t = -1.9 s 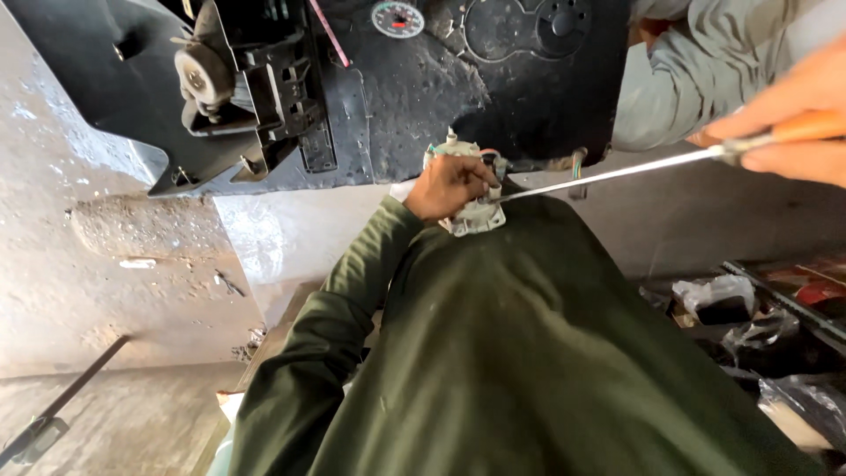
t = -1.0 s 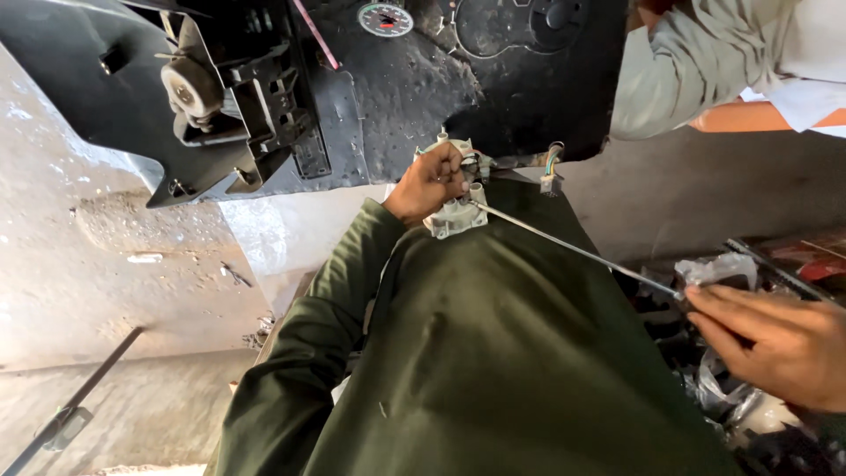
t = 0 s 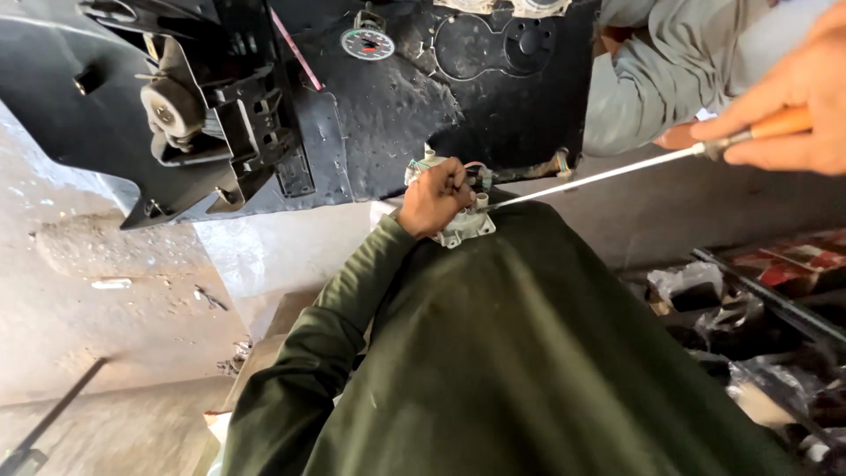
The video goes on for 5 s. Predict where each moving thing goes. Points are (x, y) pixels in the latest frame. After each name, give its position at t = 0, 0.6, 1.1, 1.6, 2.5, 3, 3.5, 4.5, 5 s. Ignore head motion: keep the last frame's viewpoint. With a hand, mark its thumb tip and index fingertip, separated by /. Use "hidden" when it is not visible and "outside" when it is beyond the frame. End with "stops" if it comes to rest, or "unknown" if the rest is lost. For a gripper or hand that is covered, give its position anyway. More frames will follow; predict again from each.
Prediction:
long screwdriver with orange handle: (674, 156) (660, 209) (629, 240) (635, 241) (665, 223) (645, 278) (646, 279) (664, 149) (650, 168)
white instrument cluster housing with wires: (460, 205) (452, 194) (453, 195) (457, 191) (460, 192) (461, 184) stops
left hand: (474, 195)/(455, 189) (462, 195)/(443, 178) (453, 192)/(435, 174) (451, 181)/(433, 166) (479, 180)/(469, 174) (481, 175)/(474, 172) (484, 171)/(462, 173) (464, 171)/(446, 173) (462, 174)/(448, 170)
right hand: (741, 157)/(712, 138) (746, 219)/(733, 192) (720, 268)/(720, 241) (726, 275)/(723, 241) (729, 246)/(713, 216) (734, 350)/(735, 319) (717, 345)/(717, 314) (743, 151)/(716, 120) (724, 181)/(697, 151)

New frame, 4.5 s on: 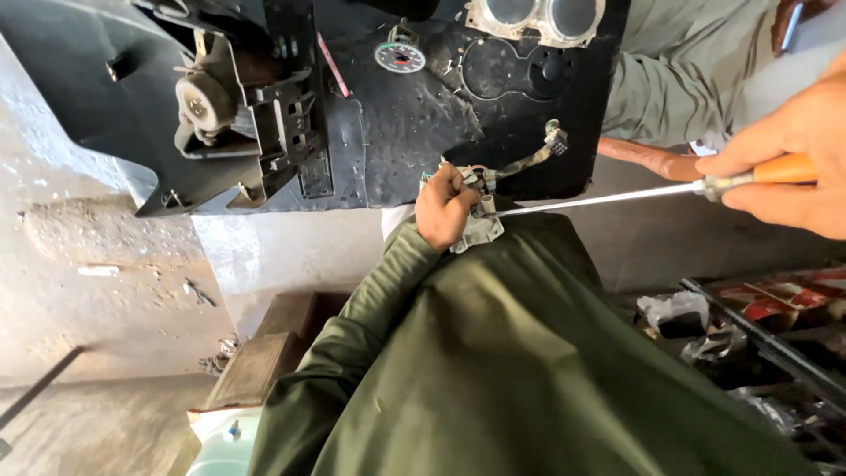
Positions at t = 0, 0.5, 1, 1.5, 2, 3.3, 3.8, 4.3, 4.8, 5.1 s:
long screwdriver with orange handle: (668, 190) (660, 211) (658, 286) (697, 291) (593, 208) (552, 69) (530, 92) (493, 53) stops
white instrument cluster housing with wires: (471, 208) (471, 206) (469, 204) (474, 196) (472, 127) (454, 114) (477, 119) (471, 117) (462, 118) (463, 115)
left hand: (472, 193)/(454, 193) (470, 195)/(457, 190) (471, 196)/(457, 193) (477, 188)/(463, 183) (461, 178)/(463, 173) (444, 176)/(402, 135) (453, 180)/(424, 134) (462, 177)/(431, 132) (451, 174)/(420, 124) (452, 175)/(419, 122)
right hand: (738, 197)/(714, 167) (723, 226)/(699, 196) (715, 323)/(713, 294) (762, 330)/(764, 298) (653, 255)/(639, 243) (558, 143)/(571, 126) (555, 137)/(565, 126) (462, 169)/(458, 156) (453, 167)/(458, 161) (446, 161)/(455, 153)

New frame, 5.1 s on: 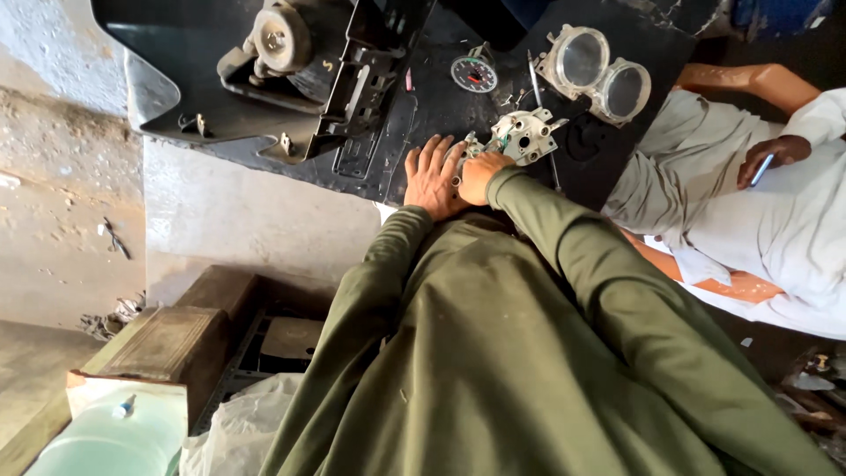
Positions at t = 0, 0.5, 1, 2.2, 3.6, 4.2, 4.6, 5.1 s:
white instrument cluster housing with wires: (500, 151) (503, 151) (498, 150) (502, 163) (722, 276) (694, 267) (699, 271) (787, 363)
left hand: (472, 199)/(462, 142) (470, 197)/(463, 142) (468, 196)/(464, 142) (479, 199)/(464, 143) (614, 327)/(703, 287) (594, 271)/(613, 196) (610, 298)/(627, 219) (665, 402)/(651, 305)
right hand: (469, 185)/(475, 181) (464, 187)/(476, 187) (465, 187)/(479, 190) (514, 195)/(518, 187) (780, 299)/(757, 242) (660, 292)/(722, 280) (678, 283)/(732, 272) (772, 400)/outside

